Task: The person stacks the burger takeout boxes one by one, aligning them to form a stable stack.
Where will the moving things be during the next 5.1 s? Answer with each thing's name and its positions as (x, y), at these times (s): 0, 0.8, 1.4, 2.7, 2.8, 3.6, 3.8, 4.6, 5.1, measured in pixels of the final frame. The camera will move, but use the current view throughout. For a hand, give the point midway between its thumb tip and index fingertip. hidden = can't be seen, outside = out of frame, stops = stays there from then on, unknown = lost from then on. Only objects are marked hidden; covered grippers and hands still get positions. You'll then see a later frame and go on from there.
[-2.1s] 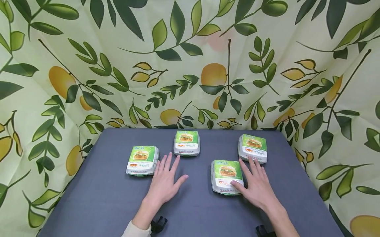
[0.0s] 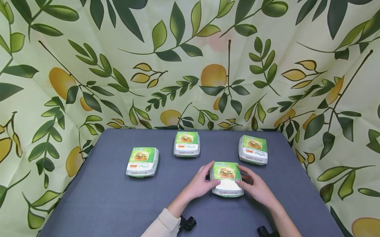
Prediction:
green and white burger box: (227, 179) (217, 179) (210, 180) (202, 181) stops
left hand: (219, 172) (210, 173) (202, 174) (197, 177) stops
right hand: (239, 174) (229, 174) (221, 175) (214, 176) (213, 176) (215, 179) (217, 179) (228, 175) (238, 168)

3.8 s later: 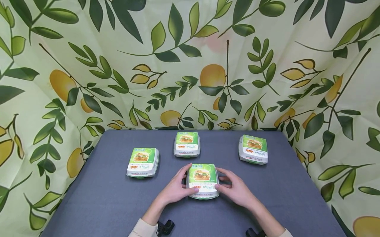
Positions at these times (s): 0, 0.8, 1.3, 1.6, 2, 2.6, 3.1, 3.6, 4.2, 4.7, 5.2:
right hand: (217, 178) (228, 175) (238, 168) (242, 164) (250, 160) (260, 155) (265, 151) (266, 150) (263, 149) (262, 151) (259, 152)

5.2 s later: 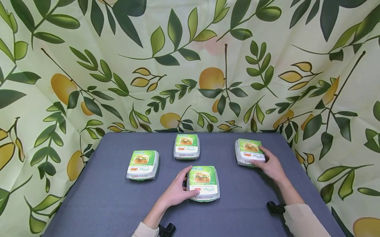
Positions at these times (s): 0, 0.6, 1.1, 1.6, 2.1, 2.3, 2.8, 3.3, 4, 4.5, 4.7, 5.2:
green and white burger box: (250, 153) (247, 154) (245, 155) (240, 156) (235, 157) (233, 158) (229, 161) (223, 165) (218, 168) (214, 170) (213, 171) (209, 174)
right hand: (259, 154) (256, 155) (253, 156) (249, 157) (245, 159) (243, 161) (239, 165) (232, 169) (226, 172) (224, 174) (223, 174) (219, 177)

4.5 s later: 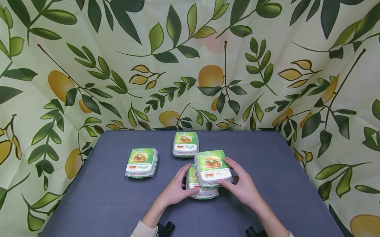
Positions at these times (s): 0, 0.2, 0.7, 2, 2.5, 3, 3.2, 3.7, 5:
green and white burger box: (213, 169) (212, 169) (208, 172) (204, 173) stops
left hand: (196, 178) (195, 178) (198, 176) (195, 173) (197, 172) (197, 173) (197, 172) (196, 172) (185, 161)

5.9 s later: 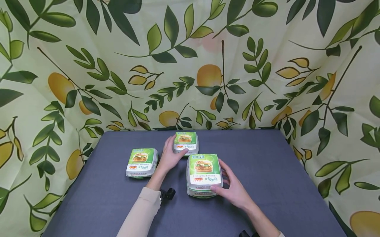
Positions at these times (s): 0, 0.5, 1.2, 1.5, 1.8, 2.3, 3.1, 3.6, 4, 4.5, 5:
green and white burger box: (185, 144) (186, 143) (186, 144) (185, 144) (183, 143) (183, 138) (180, 137) (183, 139) (187, 142) (192, 148) (195, 152)
left hand: (182, 143) (184, 144) (184, 144) (184, 145) (181, 144) (180, 139) (177, 138) (179, 141) (183, 144) (189, 150) (193, 154)

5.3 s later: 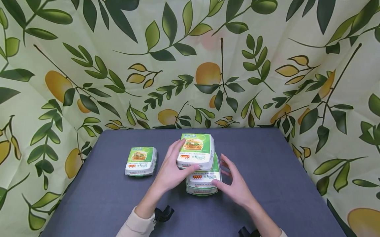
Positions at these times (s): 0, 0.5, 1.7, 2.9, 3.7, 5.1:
green and white burger box: (196, 152) (199, 155) (205, 156) stops
left hand: (193, 153) (197, 156) (197, 159) (196, 159) (195, 159) (156, 154)
right hand: (220, 168) (220, 164) (221, 159) stops

